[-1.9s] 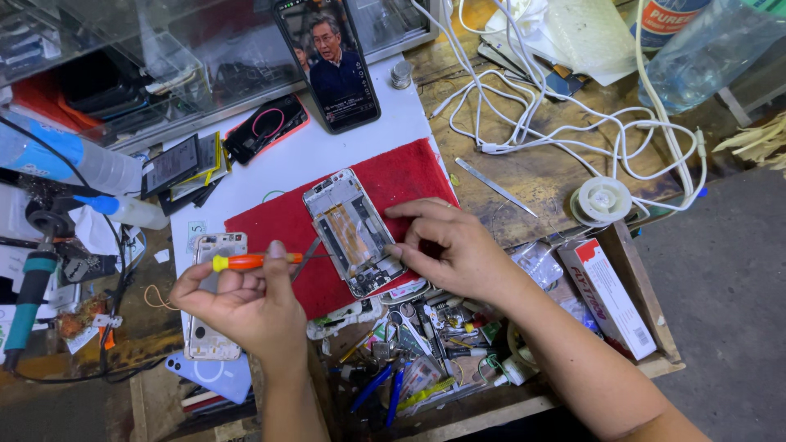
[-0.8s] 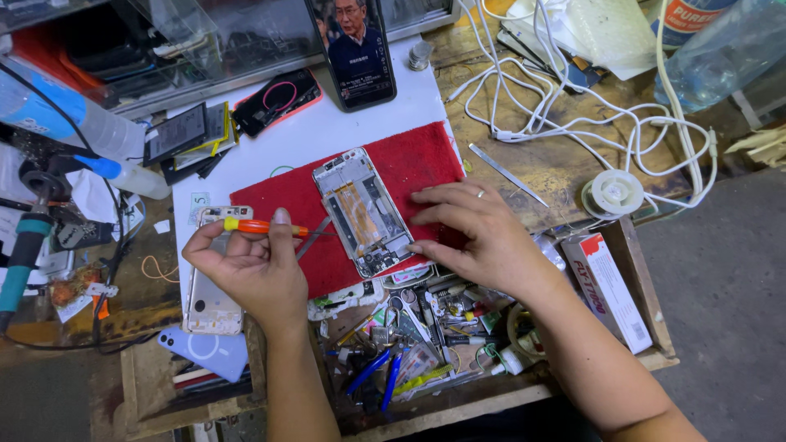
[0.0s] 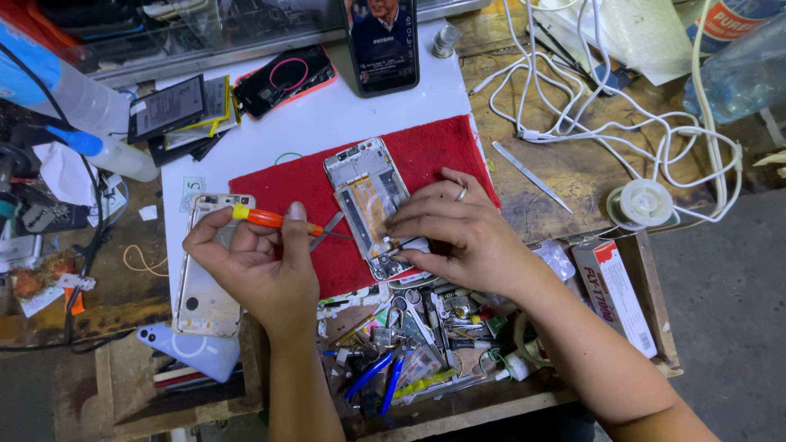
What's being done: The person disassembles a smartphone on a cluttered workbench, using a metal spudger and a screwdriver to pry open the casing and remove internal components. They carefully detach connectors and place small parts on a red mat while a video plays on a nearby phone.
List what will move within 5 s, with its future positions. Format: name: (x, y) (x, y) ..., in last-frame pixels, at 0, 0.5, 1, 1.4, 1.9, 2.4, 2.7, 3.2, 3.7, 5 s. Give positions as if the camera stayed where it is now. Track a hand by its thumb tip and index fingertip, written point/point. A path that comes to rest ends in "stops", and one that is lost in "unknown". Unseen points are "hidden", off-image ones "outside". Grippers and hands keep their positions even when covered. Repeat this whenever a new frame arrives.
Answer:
orange screwdriver with yellow cap: (270, 220) (270, 218) (270, 218) (269, 218) (270, 219) (271, 218) (271, 220) (275, 220) (269, 215) (344, 207)
flat metal spudger: (323, 233) (323, 233) (323, 233) (323, 233) (323, 233) (323, 233) (323, 233) (323, 233) (323, 233) (311, 302)
left hand: (295, 210)/(234, 211) (293, 208)/(233, 210) (293, 210)/(232, 210) (292, 209)/(233, 211) (293, 210)/(235, 210) (294, 210)/(233, 207) (296, 209)/(234, 205) (296, 208)/(237, 206) (288, 208)/(226, 199) (307, 327)/(303, 306)
right hand: (407, 263)/(395, 236) (406, 259)/(394, 230) (406, 259)/(393, 233) (407, 253)/(398, 236) (408, 254)/(401, 242) (413, 259)/(407, 252) (412, 263)/(408, 253) (411, 252)/(408, 247) (409, 241)/(406, 229) (420, 249)/(413, 235)

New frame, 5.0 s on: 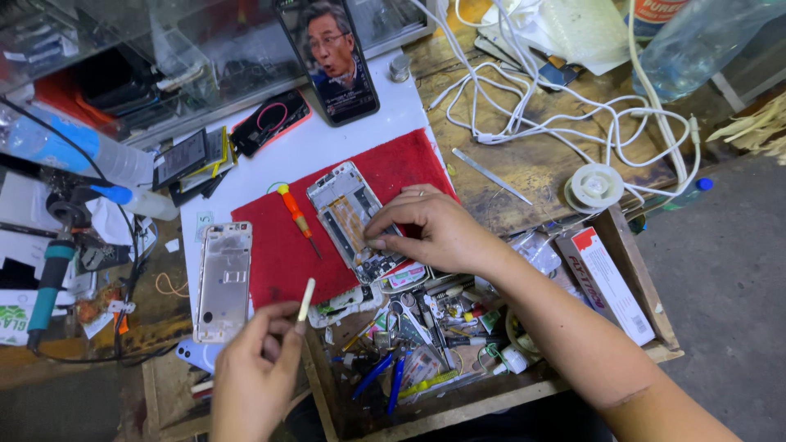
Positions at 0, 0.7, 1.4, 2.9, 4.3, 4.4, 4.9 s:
flat metal spudger: (303, 309) (330, 345) (355, 378) (360, 324) stops
left hand: (298, 330)/(293, 313) (343, 383)/(351, 370) (363, 361)/(356, 354) (378, 304)/(371, 301) (370, 305)/(360, 309) stops

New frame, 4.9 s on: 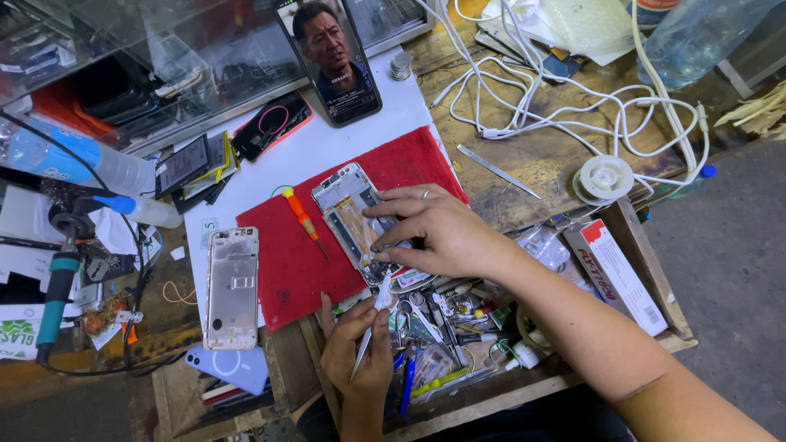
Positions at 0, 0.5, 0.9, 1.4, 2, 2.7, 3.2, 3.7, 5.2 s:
flat metal spudger: (370, 329) (369, 329) (365, 334) (365, 324) (370, 319) (380, 321) (386, 288) (368, 329) (376, 320)
left hand: (383, 312)/(371, 317) (381, 312)/(370, 316) (380, 312)/(368, 316) (379, 305)/(368, 300) (383, 306)/(374, 297) (391, 305)/(381, 298) (393, 304)/(388, 299) (379, 309)/(368, 304) (385, 303)/(376, 304)

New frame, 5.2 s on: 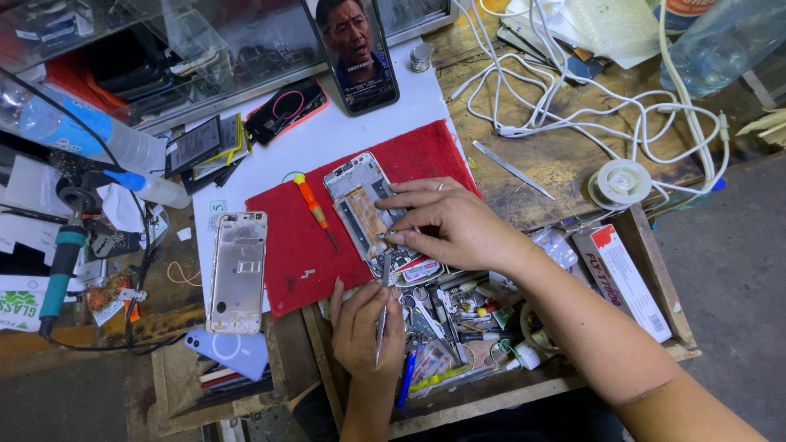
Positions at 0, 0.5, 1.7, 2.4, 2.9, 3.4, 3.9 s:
flat metal spudger: (382, 309) (378, 312) (375, 315) (376, 314) (375, 312) (366, 322) (365, 330)
left hand: (392, 293)/(384, 293) (390, 293)/(381, 292) (387, 293)/(376, 292) (392, 293)/(381, 293) (391, 286)/(379, 284) (383, 299)/(371, 294) (380, 313)/(369, 309)

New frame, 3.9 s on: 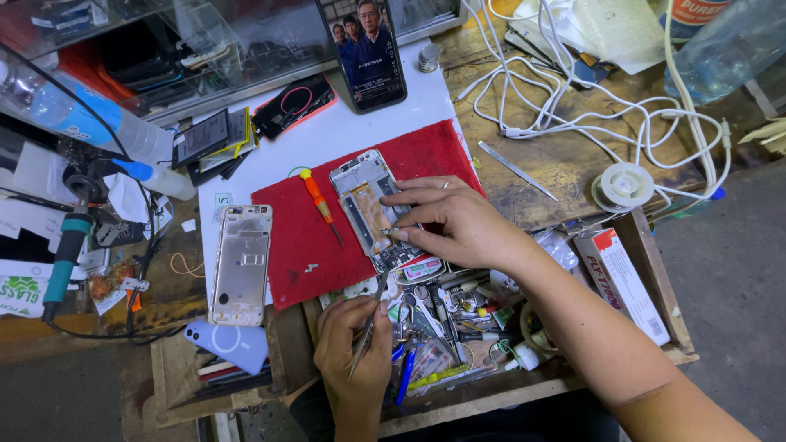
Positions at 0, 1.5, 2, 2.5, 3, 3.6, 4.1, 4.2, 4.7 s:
left hand: (382, 309)/(371, 306) (383, 278)/(374, 263) (379, 283)/(378, 268) (388, 283)/(377, 264) (385, 277)/(377, 263) (384, 269)/(378, 248) (381, 267)/(375, 251) (380, 267)/(375, 254) (362, 263)/(362, 246)
right hand: (402, 240)/(394, 231) (403, 265)/(389, 235) (404, 247)/(395, 237) (404, 248)/(394, 236) (403, 248)/(395, 236) (404, 247)/(397, 234) (404, 247)/(394, 234) (406, 250)/(394, 237) (404, 266)/(394, 246)

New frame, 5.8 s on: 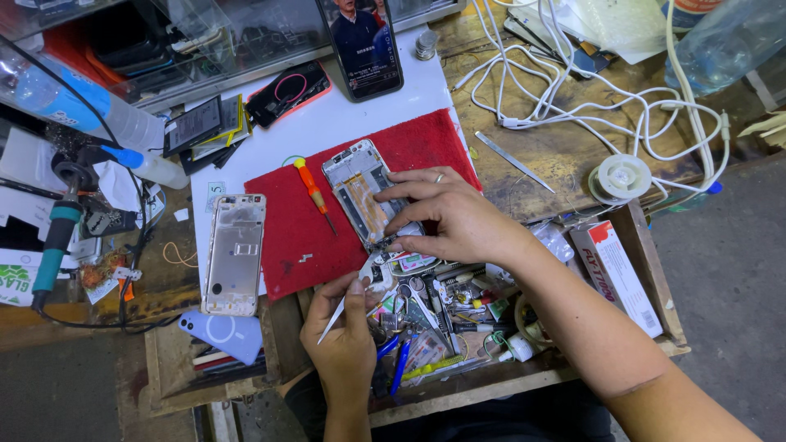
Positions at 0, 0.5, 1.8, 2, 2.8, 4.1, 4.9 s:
flat metal spudger: (345, 298) (351, 295) (353, 290) (350, 298) (331, 331) hidden hidden
small black circuit board: (384, 247) (384, 247) (384, 247) (384, 247) (384, 247) (325, 247) (330, 247)
left hand: (356, 286)/(359, 278) (346, 290)/(353, 283) (342, 291)/(365, 297) (341, 290)/(365, 300) (326, 313)/(342, 305) (312, 261)/(305, 253) (389, 281)/(386, 291)
right hand: (403, 252)/(392, 236) (403, 253)/(393, 237) (399, 250)/(392, 237) (399, 249)/(392, 238) (399, 247)/(394, 236) (400, 237)/(391, 226) (414, 193)/(394, 181)

